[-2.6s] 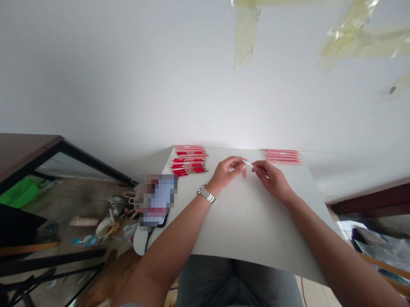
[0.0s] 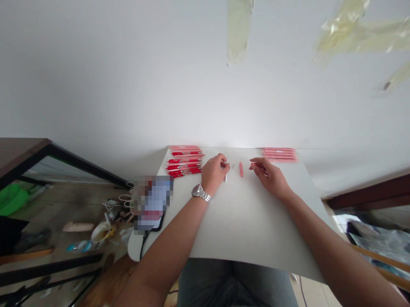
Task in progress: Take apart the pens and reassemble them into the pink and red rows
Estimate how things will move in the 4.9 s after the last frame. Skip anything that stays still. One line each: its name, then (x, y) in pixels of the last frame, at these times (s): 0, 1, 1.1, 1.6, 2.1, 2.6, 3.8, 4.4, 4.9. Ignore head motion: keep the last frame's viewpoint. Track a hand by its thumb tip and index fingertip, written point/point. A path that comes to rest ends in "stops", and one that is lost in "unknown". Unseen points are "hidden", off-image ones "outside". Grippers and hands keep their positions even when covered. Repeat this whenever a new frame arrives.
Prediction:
pink pen barrel: (255, 167) (254, 168) (255, 168) (251, 170) (251, 172) (251, 167) (249, 167) (249, 166) (246, 172)
left hand: (228, 165)/(227, 163) (233, 162)/(234, 162) (237, 165)/(237, 163) (244, 174)/(245, 170) (242, 173)/(243, 171) (239, 168)/(240, 166) (225, 159)/(227, 159) stops
right hand: (254, 167)/(251, 163) (252, 168)/(252, 167) (251, 169)/(251, 168) (248, 172)/(247, 171) (249, 173)/(248, 171) (252, 170)/(251, 168) (255, 168)/(251, 164) (257, 167)/(252, 163) (254, 173)/(248, 171)

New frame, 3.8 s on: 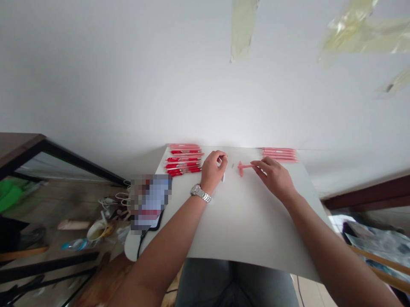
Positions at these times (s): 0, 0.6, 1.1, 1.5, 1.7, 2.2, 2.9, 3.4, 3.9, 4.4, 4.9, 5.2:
left hand: (225, 158)/(227, 158) (225, 157)/(226, 159) (226, 159)/(229, 160) (226, 158)/(228, 159) (226, 159)/(228, 159) (226, 158)/(228, 159) (225, 159)/(227, 159) (225, 159)/(228, 159) (225, 159)/(227, 160) (225, 159)/(227, 160) (222, 157)/(225, 159) (219, 160)/(218, 161)

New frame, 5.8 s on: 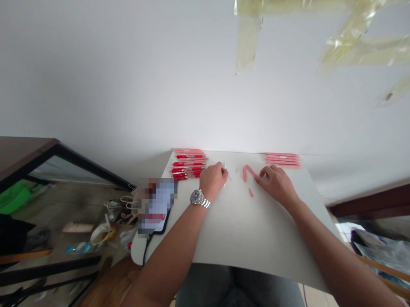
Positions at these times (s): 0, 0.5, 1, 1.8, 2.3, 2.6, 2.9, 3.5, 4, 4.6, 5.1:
pink pen barrel: (252, 172) (248, 174) (243, 175) stops
white ink refill: (224, 172) (231, 171) (233, 177) stops
small pink clicker button: (251, 193) (251, 193) (251, 193) (251, 193) (251, 192) (247, 187) (247, 186) (244, 182) (242, 181) hidden hidden
left hand: (225, 170)/(222, 173) (232, 171)/(228, 174) (236, 171)/(231, 174) (232, 169)/(230, 174) (228, 164)/(229, 169) (227, 163)/(228, 169) (228, 162)/(226, 154) (228, 163)/(226, 153) (228, 163)/(228, 157) (228, 163)/(229, 158) (228, 163)/(229, 160)
right hand: (255, 176)/(262, 178) (252, 178)/(254, 178) (248, 180)/(247, 175) (249, 179)/(244, 175) (254, 196)/(249, 184) (251, 188)/(248, 184) (250, 188)/(248, 182) (244, 184)/(244, 171) (242, 184)/(242, 173) (245, 179)/(245, 172) (248, 175)/(247, 173)

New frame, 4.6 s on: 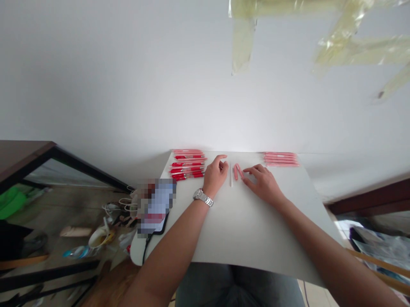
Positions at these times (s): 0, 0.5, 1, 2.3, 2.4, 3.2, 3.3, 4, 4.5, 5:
pink pen barrel: (240, 172) (240, 172) (241, 172) (256, 164) (257, 163) (255, 164) (255, 163) (252, 167) (251, 168) (249, 170)
thin white clicker stem: hidden hidden hidden hidden hidden hidden (234, 179) (230, 165) (233, 162) (236, 165)
left hand: (226, 163)/(227, 158) (226, 163)/(228, 160) (227, 163)/(228, 160) (230, 169)/(230, 168) (233, 174)/(231, 171) (232, 183)/(235, 179) (233, 182)/(235, 178) (232, 166)/(228, 161) (231, 162)/(228, 160) (235, 166)/(233, 164)
right hand: (244, 178)/(244, 172) (247, 175)/(246, 172) (243, 172)/(247, 174) (255, 166)/(258, 168) (255, 167)/(259, 168) (255, 167)/(258, 168) (255, 166)/(258, 169) (252, 170)/(257, 171) (252, 171)/(254, 169) (251, 172)/(250, 170)

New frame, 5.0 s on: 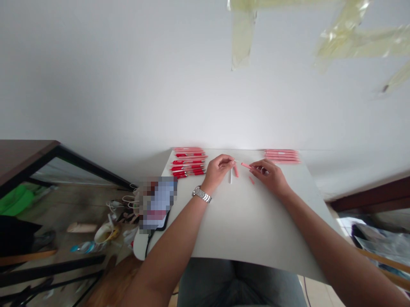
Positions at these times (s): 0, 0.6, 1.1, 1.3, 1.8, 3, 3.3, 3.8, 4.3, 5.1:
pink pen barrel: (249, 167) (250, 167) (247, 169) (247, 168) (248, 169) (251, 162) (256, 161) stops
small pink clicker button: (252, 180) (252, 180) (252, 180) (252, 180) (252, 180) (252, 180) (252, 180) (251, 180) (252, 182) (234, 159)
left hand: (235, 163)/(234, 161) (239, 165)/(236, 165) (240, 168)/(240, 168) (240, 168)/(239, 168) (241, 168)/(239, 168) (240, 166)/(239, 165) (245, 175)/(247, 171) (252, 182)/(253, 181) (253, 183)/(250, 182) (235, 161)/(236, 156)
right hand: (251, 169)/(251, 167) (251, 170)/(250, 168) (250, 171)/(249, 169) (250, 171)/(249, 169) (252, 174)/(249, 171) (253, 168)/(254, 165) (255, 166)/(259, 163) (256, 164)/(259, 162) (256, 164)/(260, 162) (254, 166)/(257, 164)

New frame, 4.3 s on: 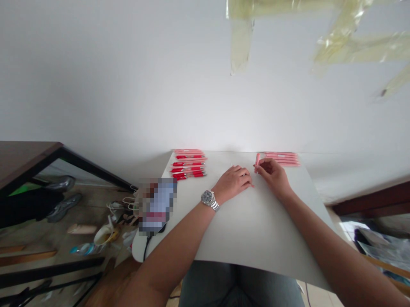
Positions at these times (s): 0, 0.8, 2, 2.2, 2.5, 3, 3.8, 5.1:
pink pen barrel: (257, 162) (254, 163) (249, 169) (248, 169) (248, 169) (248, 169) (248, 169) (257, 164)
small pink clicker button: (252, 184) (234, 161) (235, 164) (236, 164) (236, 164) (238, 164) (240, 166) hidden
left hand: (253, 186)/(250, 185) (235, 163)/(236, 159) (234, 161)/(234, 161) (237, 163)/(236, 162) (237, 164)/(236, 163) (238, 165)/(237, 164) (240, 166)/(241, 166) (233, 160)/(234, 164)
right hand: (256, 166)/(260, 164) (254, 169)/(257, 167) (251, 173)/(249, 170) (251, 173)/(249, 170) (252, 172)/(249, 170) (252, 172)/(250, 170) (252, 173)/(249, 170) (256, 168)/(259, 166)

